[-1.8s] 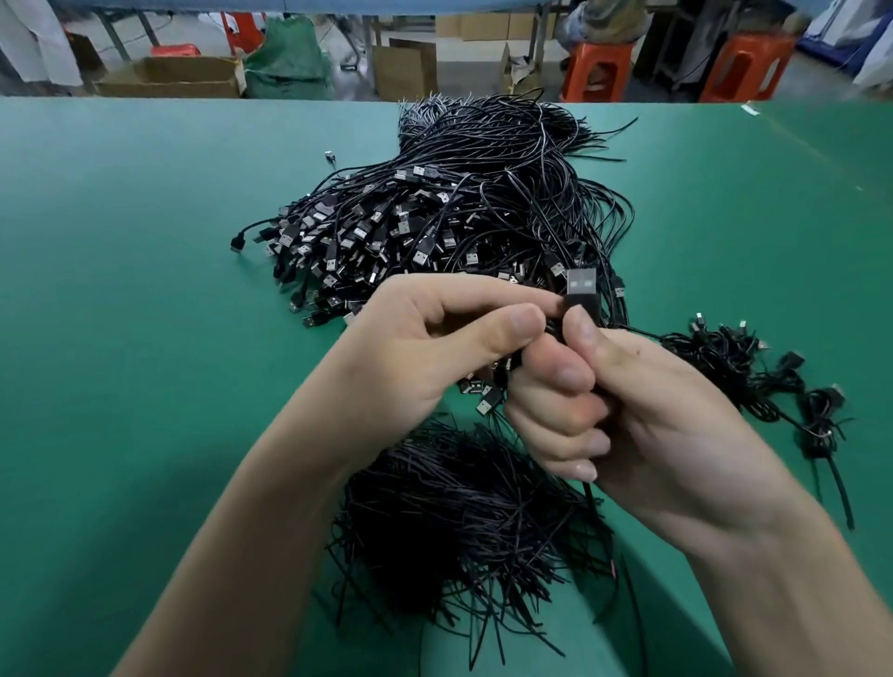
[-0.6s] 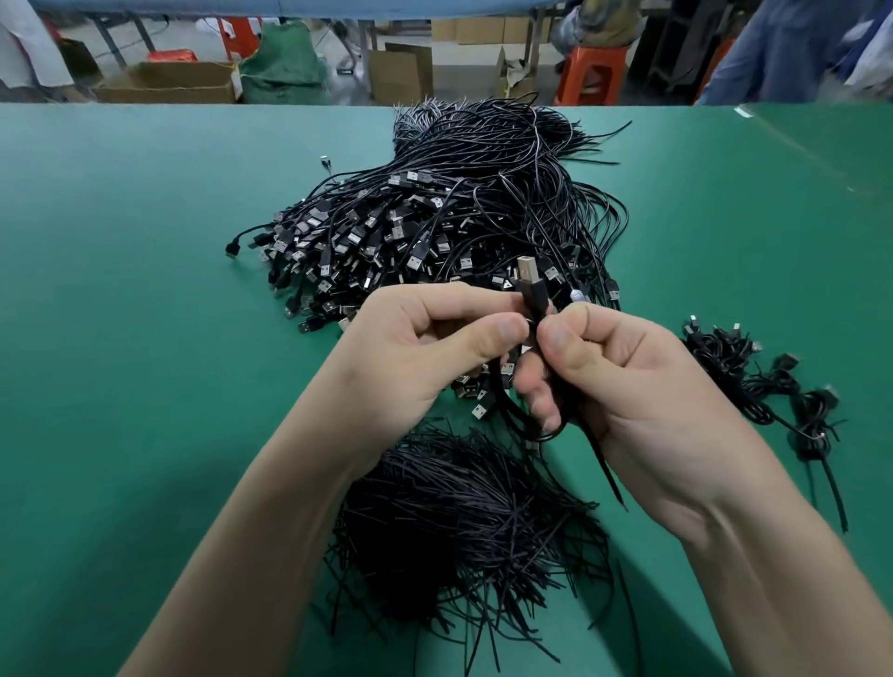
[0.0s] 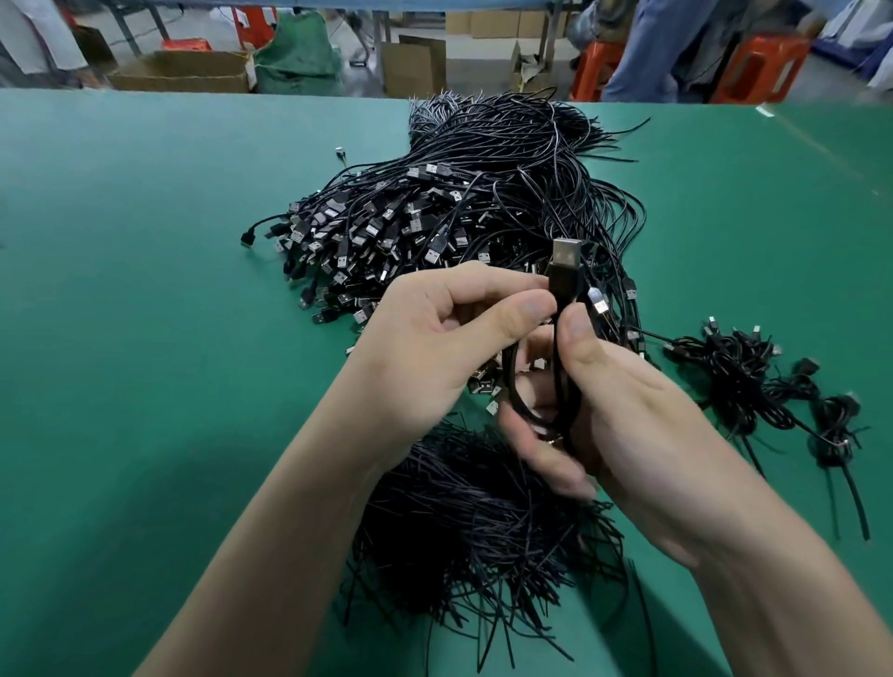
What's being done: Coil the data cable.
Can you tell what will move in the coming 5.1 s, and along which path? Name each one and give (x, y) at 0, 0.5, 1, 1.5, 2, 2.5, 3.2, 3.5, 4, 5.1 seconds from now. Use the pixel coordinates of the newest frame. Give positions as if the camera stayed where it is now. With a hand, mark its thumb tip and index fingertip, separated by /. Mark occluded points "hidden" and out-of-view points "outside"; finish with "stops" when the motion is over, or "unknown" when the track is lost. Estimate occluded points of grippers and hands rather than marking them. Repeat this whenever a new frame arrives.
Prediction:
black USB data cable: (547, 360) (577, 338) (547, 341) (539, 327) (549, 334) (580, 305) (602, 299) (607, 286) (582, 293) (573, 316)
black twist tie: hidden hidden hidden hidden hidden hidden (510, 429) (482, 348) (550, 318) (583, 312)
left hand: (535, 306)/(549, 308) (566, 283)/(621, 299) (530, 267)/(568, 277) (509, 257)/(554, 266) (525, 261)/(572, 273) (514, 341)/(533, 326) (509, 427)/(503, 435) (468, 343)/(487, 346) (527, 328)/(558, 313) (579, 307)/(578, 364)
right hand: (567, 306)/(490, 377) (584, 294)/(586, 400) (556, 324)/(509, 379) (554, 314)/(552, 385) (555, 330)/(550, 382) (587, 300)/(580, 363) (611, 295)/(601, 356) (614, 288)/(599, 351) (589, 299)/(568, 357) (573, 312)/(571, 399)

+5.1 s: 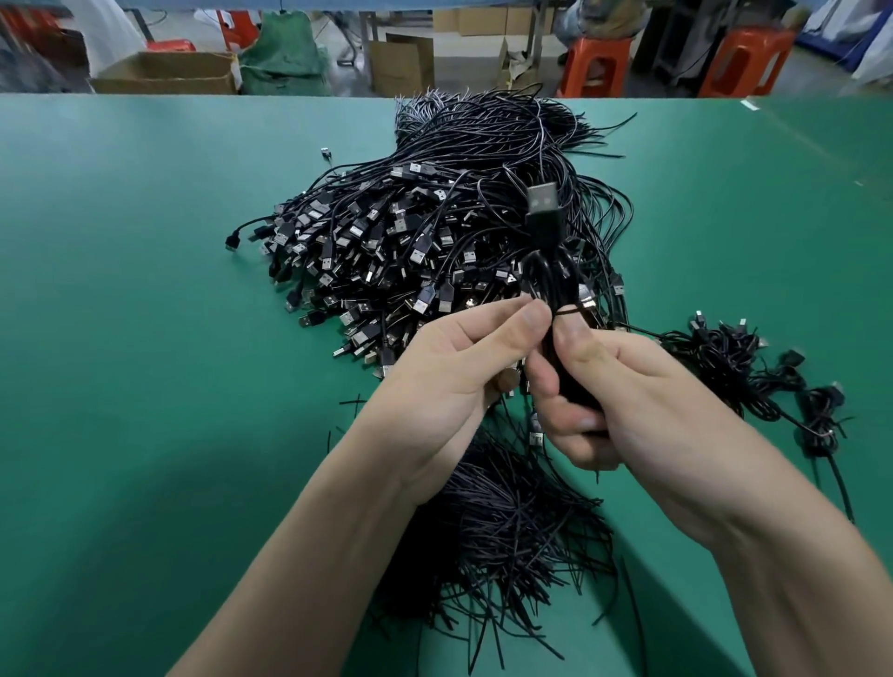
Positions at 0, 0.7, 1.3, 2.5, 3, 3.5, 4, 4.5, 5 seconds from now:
black USB data cable: (554, 314) (547, 309) (524, 308) (567, 337) (572, 331) (564, 309) (566, 356) (551, 322) (569, 373)
black twist tie: (564, 310) (566, 302) (552, 299) (580, 312) (578, 324) (569, 327) (564, 330) (560, 334) hidden
left hand: (560, 305)/(560, 363) (542, 298)/(566, 347) (521, 299)/(570, 307) (527, 303)/(573, 303) (539, 334)/(570, 306) (554, 340)/(545, 253) (540, 321)/(572, 324) (550, 350)/(538, 267) (525, 325)/(558, 323)
right hand: (555, 310)/(553, 398) (553, 324)/(561, 378) (550, 313)/(550, 302) (587, 298)/(581, 315) (572, 309)/(573, 314) (577, 306)/(580, 323) (555, 322)/(570, 333) (559, 308)/(572, 336) (551, 341)/(548, 343)

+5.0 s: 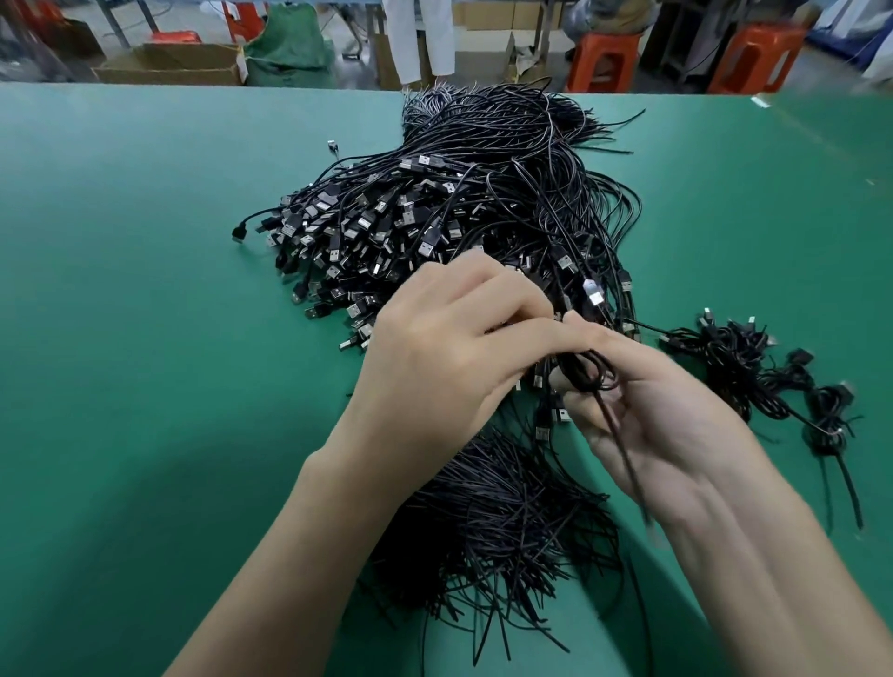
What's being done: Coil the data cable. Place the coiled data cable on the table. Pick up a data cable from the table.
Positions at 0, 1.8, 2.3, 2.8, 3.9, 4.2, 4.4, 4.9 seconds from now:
black USB data cable: (580, 366) hidden hidden (701, 353) stops
black USB data cable: hidden (570, 313) (594, 329) (553, 354) (604, 387) (618, 363) (694, 337) (577, 369)
left hand: (536, 317)/(570, 315) (566, 394)/(558, 381) (558, 314)/(558, 369) (563, 351)/(548, 360) (554, 312)/(527, 366) (598, 332)/(595, 378) (607, 372)/(578, 424) (535, 307)/(518, 358)
right hand: (563, 334)/(560, 335) (622, 304)/(594, 259) unknown

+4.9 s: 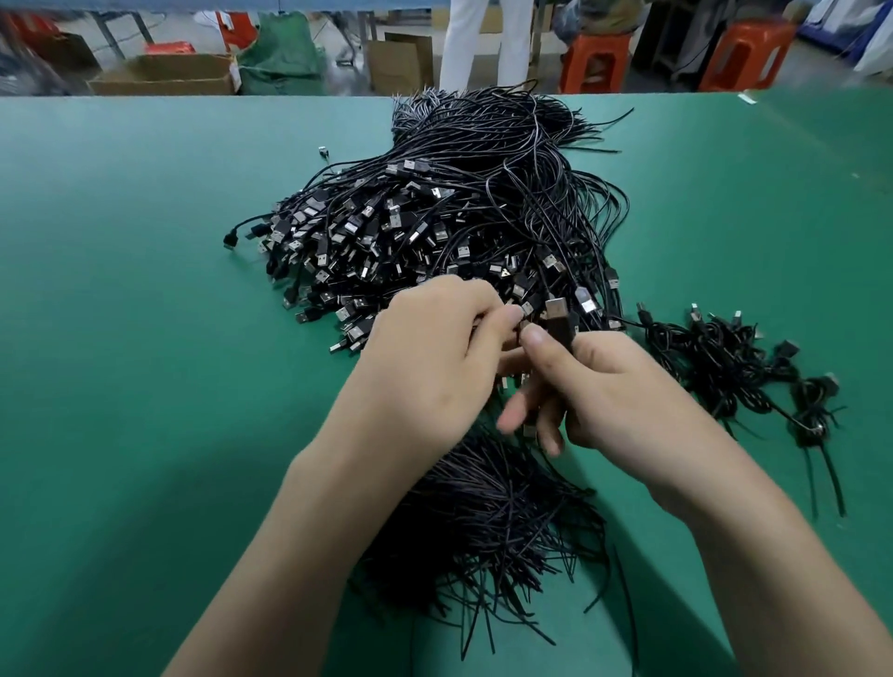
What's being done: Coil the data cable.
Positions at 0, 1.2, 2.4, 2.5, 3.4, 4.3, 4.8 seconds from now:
black USB data cable: (555, 366) (606, 339) (522, 313) (526, 316) (536, 352) (512, 346) (537, 314)
left hand: (513, 306)/(499, 356) (475, 283)/(525, 265) (502, 273)/(521, 306) (509, 285)/(522, 309) (521, 316)/(537, 286) (503, 286)/(520, 293) (512, 275)/(537, 312)
right hand: (523, 322)/(492, 379) (592, 258)/(586, 338) (525, 299)/(503, 358) (530, 301)/(509, 362) (546, 289)/(536, 342) (538, 282)/(451, 359) (516, 305)/(514, 378)

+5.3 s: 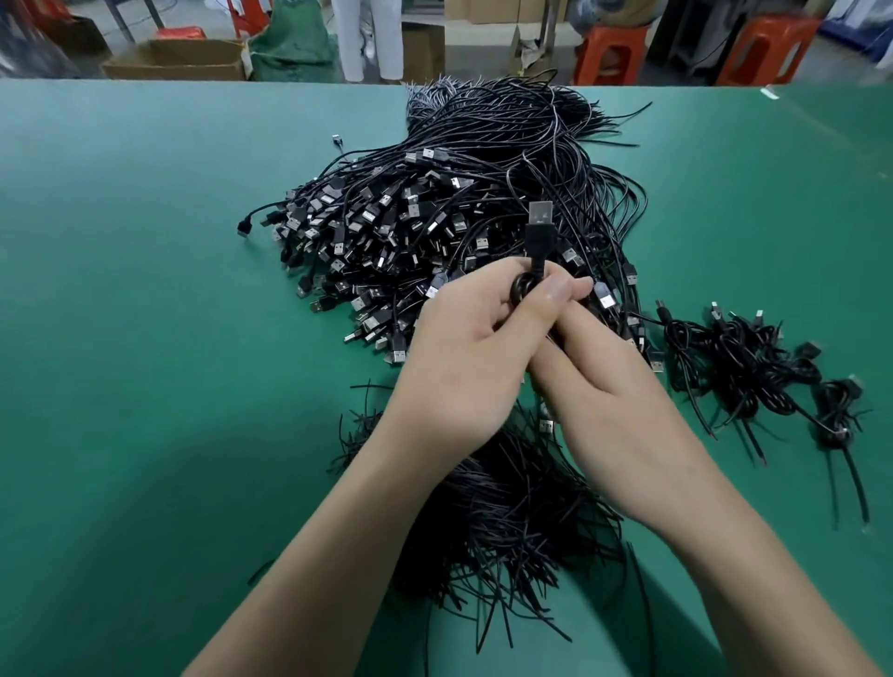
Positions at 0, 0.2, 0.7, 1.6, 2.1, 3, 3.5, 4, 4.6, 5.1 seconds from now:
black USB data cable: (541, 310) (530, 302) (563, 292) (577, 280) (603, 272) (574, 293) (573, 307) (558, 320) (551, 302) (560, 304)
black twist tie: hidden hidden hidden (533, 413) (499, 341) (552, 321) (559, 342) (580, 349) (568, 303) (568, 312)
left hand: (547, 284)/(575, 293) (535, 272)/(574, 283) (527, 348)/(539, 357) (529, 408)/(530, 410) (510, 322)/(517, 325) (538, 323)/(564, 277) (538, 327)/(553, 297) (555, 325)/(563, 327) (546, 283)/(538, 331) (563, 294)/(580, 348)
right hand: (518, 329)/(506, 350) (524, 315)/(520, 356) (558, 301)/(556, 356) (572, 298)/(576, 355) (597, 276)/(590, 337) (577, 284)/(558, 356) (573, 300)/(559, 375) (547, 326)/(549, 411) (546, 310)/(529, 392) (576, 303)/(583, 304)

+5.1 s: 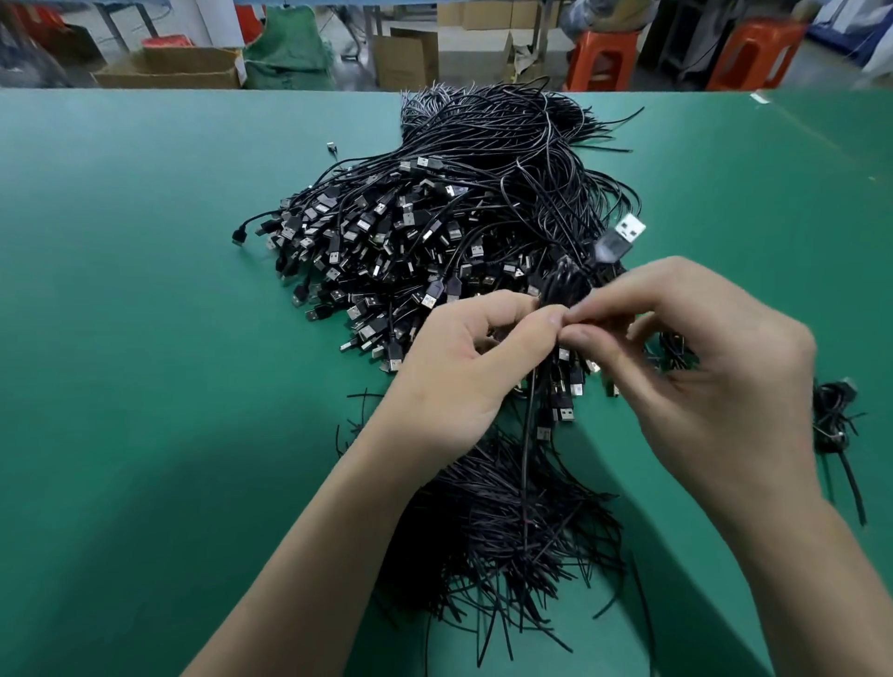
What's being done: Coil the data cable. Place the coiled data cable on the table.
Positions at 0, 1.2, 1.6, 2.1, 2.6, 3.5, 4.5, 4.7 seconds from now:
black USB data cable: (555, 314) (565, 305) (580, 322) (577, 308) (582, 343) (586, 347) (730, 354) (706, 350)
black twist tie: (564, 322) (579, 315) (581, 320) (584, 326) hidden hidden hidden hidden
left hand: (558, 304)/(576, 358) (567, 331)/(526, 223) (561, 328)/(582, 300) (570, 341)/(548, 253) (544, 334)/(596, 321) (539, 324)/(577, 302) (550, 312)/(562, 282) (535, 256)/(545, 208)
right hand: (571, 313)/(578, 314) (589, 297)/(608, 314) (580, 320)/(602, 313) (589, 299)/(611, 313) (581, 317)/(605, 322) (566, 331)/(594, 330) (701, 365)/(722, 342) (660, 350)/(684, 321)

